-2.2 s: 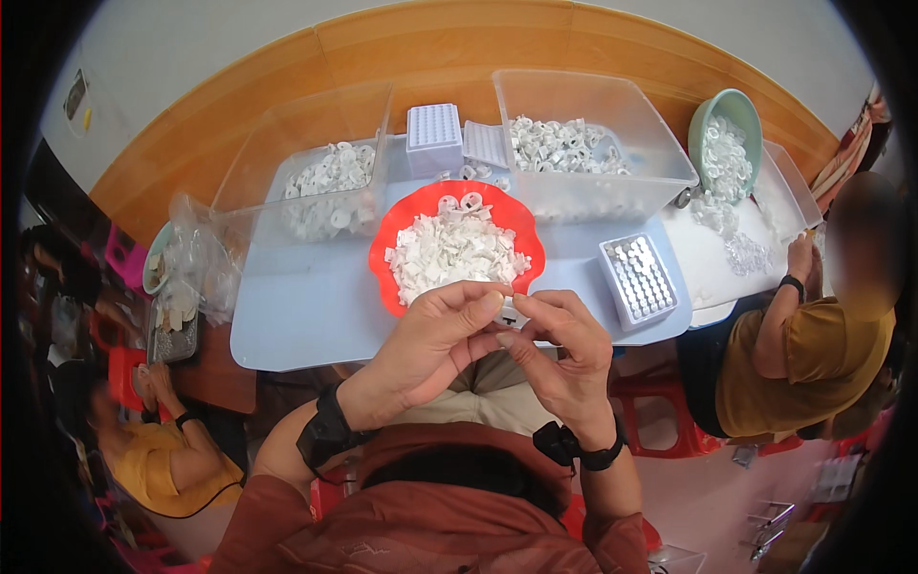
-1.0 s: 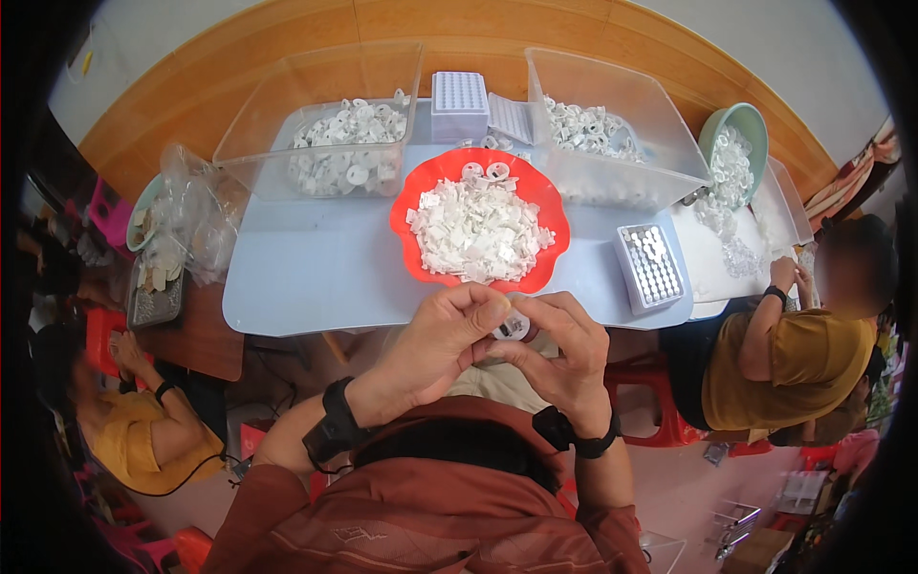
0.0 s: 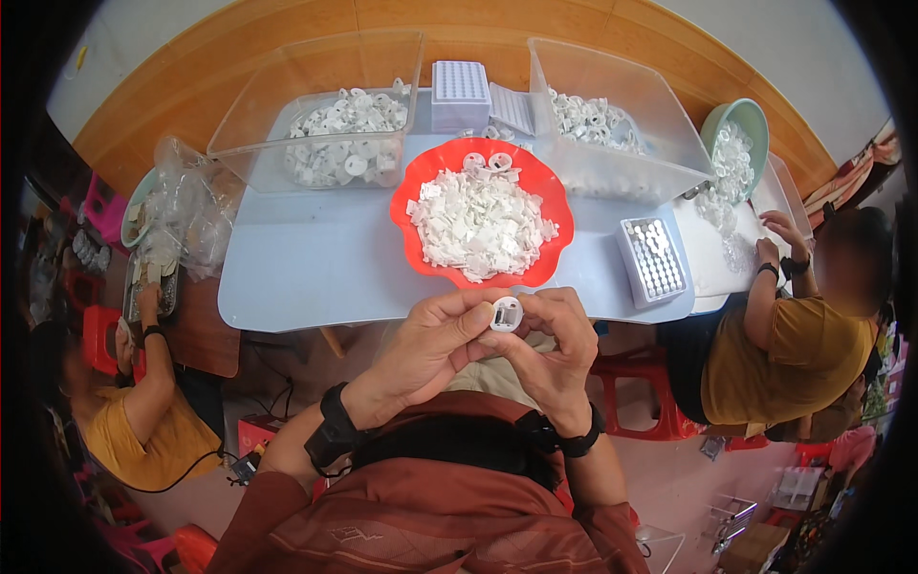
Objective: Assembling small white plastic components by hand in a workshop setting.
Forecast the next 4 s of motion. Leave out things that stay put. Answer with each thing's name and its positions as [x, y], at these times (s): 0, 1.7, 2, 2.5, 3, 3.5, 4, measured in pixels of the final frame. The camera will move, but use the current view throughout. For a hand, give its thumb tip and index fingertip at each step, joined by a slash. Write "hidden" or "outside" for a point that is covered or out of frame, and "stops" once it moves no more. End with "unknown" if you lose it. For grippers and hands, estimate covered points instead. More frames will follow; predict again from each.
round white plastic housing: [505, 314] [496, 330] [502, 333] [508, 342] [512, 340] stops
silver button cell battery: hidden hidden hidden hidden hidden [550, 329] [524, 334]
left hand: [481, 305]/[512, 296] [475, 323]/[491, 308] [484, 332]/[497, 317] [492, 341]/[503, 327] [497, 339]/[511, 327] stops
right hand: [483, 338]/[516, 298] [673, 311]/[679, 286] [670, 286]/[670, 269] [659, 263]/[658, 254] [670, 261]/[668, 258] [555, 341]/[556, 332] [535, 346]/[536, 335]

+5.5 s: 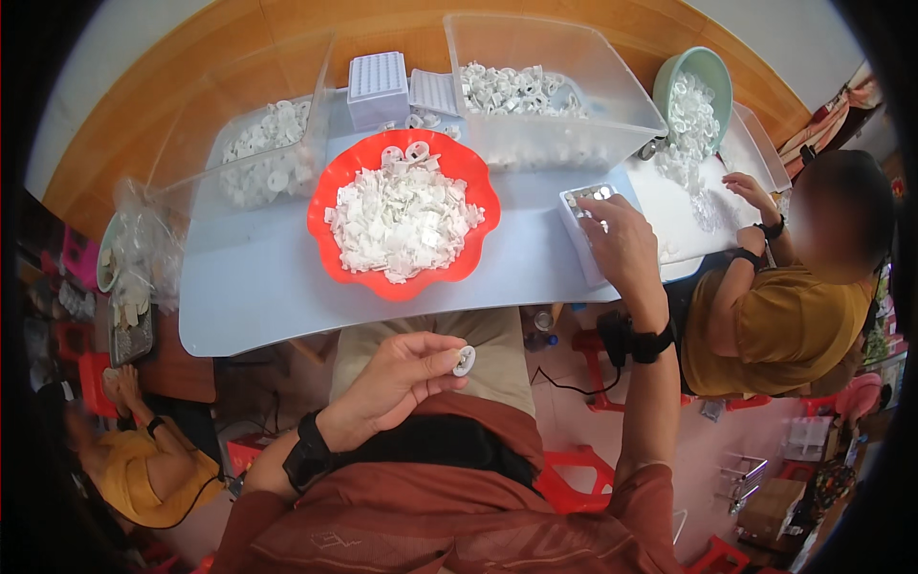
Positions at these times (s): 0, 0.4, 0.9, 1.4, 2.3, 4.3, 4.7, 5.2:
silver button cell battery: hidden hidden [511, 307] [472, 351] [475, 354] [472, 360] [467, 363] [461, 362]
right hand: [589, 220]/[585, 206] [588, 214]/[583, 207] [521, 318]/[516, 302] [483, 355]/[482, 343] [483, 359]/[487, 358] [476, 370]/[479, 351] [468, 375]/[472, 354] [463, 373]/[468, 354]

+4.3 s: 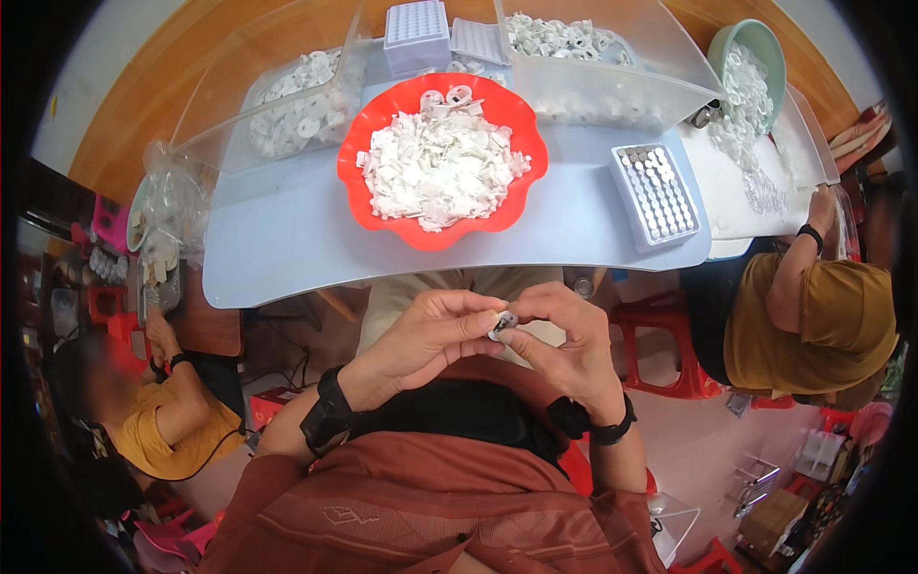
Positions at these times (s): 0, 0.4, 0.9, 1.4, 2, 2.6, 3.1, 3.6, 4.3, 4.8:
round white plastic housing: [502, 324] [494, 328] [489, 327] [470, 321] [451, 323] [447, 314] [452, 314] [451, 300] [459, 306] [470, 314]
small white plastic cover: hidden hidden hidden hidden hidden [450, 182] [471, 202] [470, 258] [464, 307] [473, 316]
left hand: [484, 314]/[504, 307] [482, 323]/[500, 311] [476, 320]/[495, 309] [451, 315]/[472, 302] [432, 319]/[457, 305] [429, 311]/[450, 296] [432, 307]/[455, 294] [430, 294]/[450, 283] [439, 297]/[459, 288] [453, 303]/[473, 295]
right hand: [511, 333]/[516, 311] [502, 337]/[509, 315] [496, 335]/[503, 314] [473, 252]/[476, 236] [451, 193]/[452, 188] [457, 194]/[453, 185] [469, 210]/[469, 191] [477, 263]/[474, 247] [477, 314]/[468, 298] [487, 320]/[480, 306]

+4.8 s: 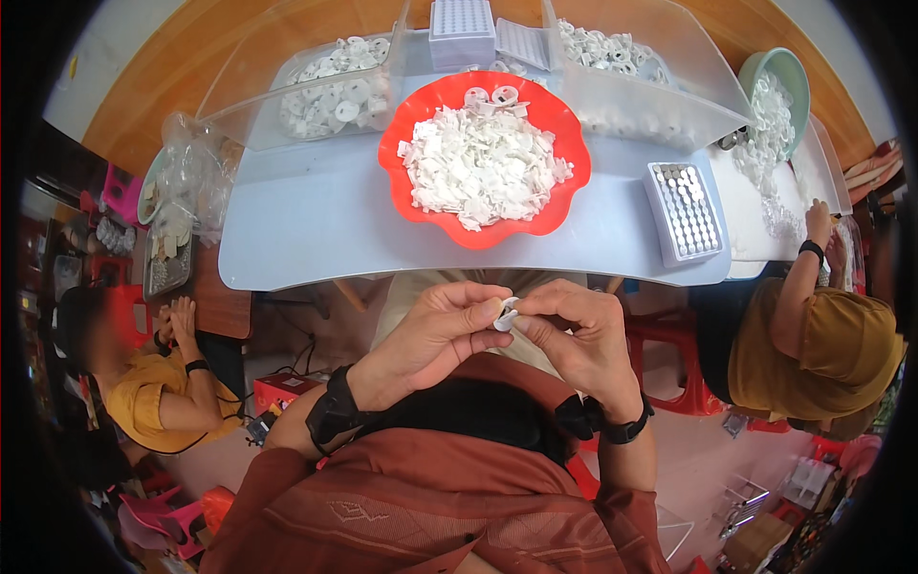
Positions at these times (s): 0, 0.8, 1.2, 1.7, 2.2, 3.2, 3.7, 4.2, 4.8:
round white plastic housing: [505, 314] [515, 329] [514, 326] [447, 224] hidden hidden hidden hidden hidden
left hand: [488, 303]/[507, 295] [502, 321]/[519, 313] [498, 319]/[517, 311] [431, 235]/[445, 212] [334, 73]/[329, 48] [403, 196]/[400, 177] stops
right hand: [522, 322]/[517, 307] [521, 325]/[528, 318] [519, 325]/[526, 317] [530, 342]/[531, 329] [541, 338]/[540, 326] [528, 104]/[520, 100] [531, 109]/[529, 111] [526, 108]/[526, 106] [521, 104]/[531, 108]

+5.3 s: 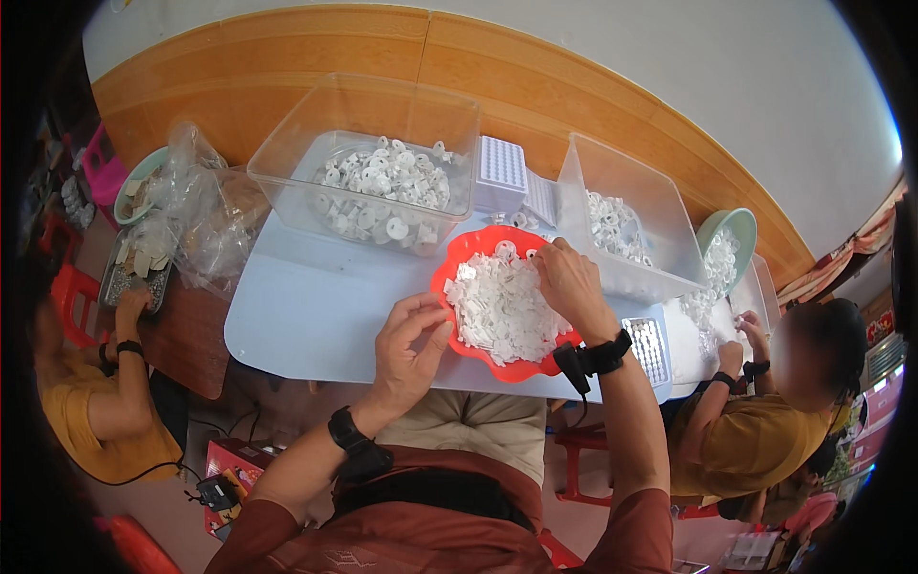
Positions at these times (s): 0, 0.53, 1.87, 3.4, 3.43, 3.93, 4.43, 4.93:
round white plastic housing: [532, 255] [537, 262] [512, 395] [573, 442] [574, 442] [581, 438] [577, 427] [576, 423]
left hand: [450, 328]/[446, 311] [451, 330]/[446, 311] [492, 380]/[510, 365] [546, 430]/[566, 414] [548, 429]/[567, 414] [557, 429]/[574, 416] [556, 420]/[568, 406] [554, 418]/[566, 403]
right hand: [539, 262]/[547, 265] [544, 263]/[547, 263] [512, 394]/[525, 390] [551, 453]/[579, 423] [552, 452]/[579, 423] [563, 452]/[587, 424] [586, 448]/[602, 428] [587, 445]/[600, 428]

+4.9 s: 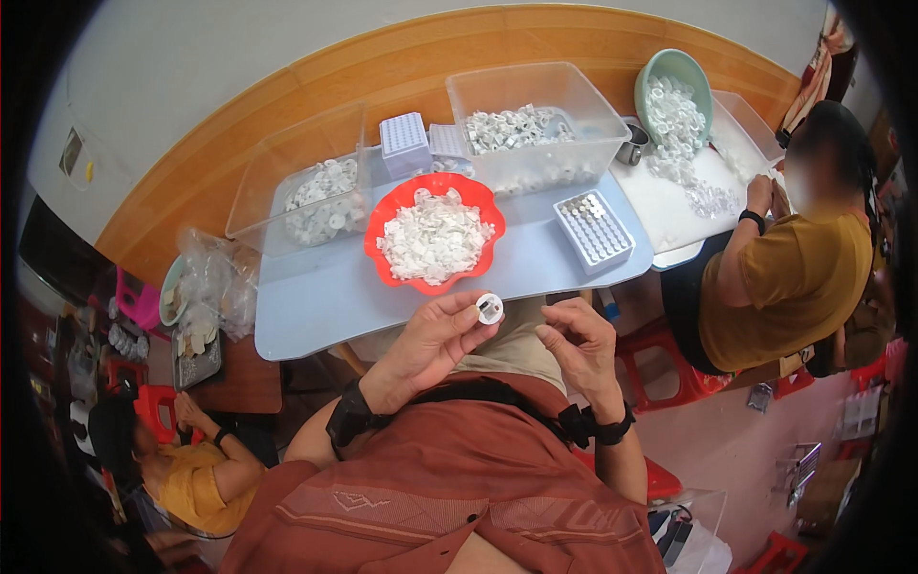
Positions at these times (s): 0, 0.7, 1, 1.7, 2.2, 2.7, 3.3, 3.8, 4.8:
round white plastic housing: [489, 309] [485, 313] [486, 316] [484, 316] [485, 296] [484, 308] [493, 318] [492, 315] [502, 329]
silver button cell battery: hidden hidden hidden hidden [502, 291] [488, 309] hidden hidden hidden
left hand: [471, 311]/[488, 296] [469, 316]/[483, 303] [470, 319]/[484, 306] [470, 320]/[484, 306] [471, 299]/[485, 287] [474, 316]/[484, 300] [486, 326]/[493, 312] [484, 324]/[492, 311] [498, 338]/[502, 325]
right hand: [538, 333]/[543, 311] [596, 265]/[600, 251] [600, 229]/[599, 219] [592, 233]/[591, 231] [513, 300]/[508, 286] [498, 317]/[494, 304] [504, 327]/[505, 317] [504, 331]/[500, 323] [512, 337]/[516, 331]

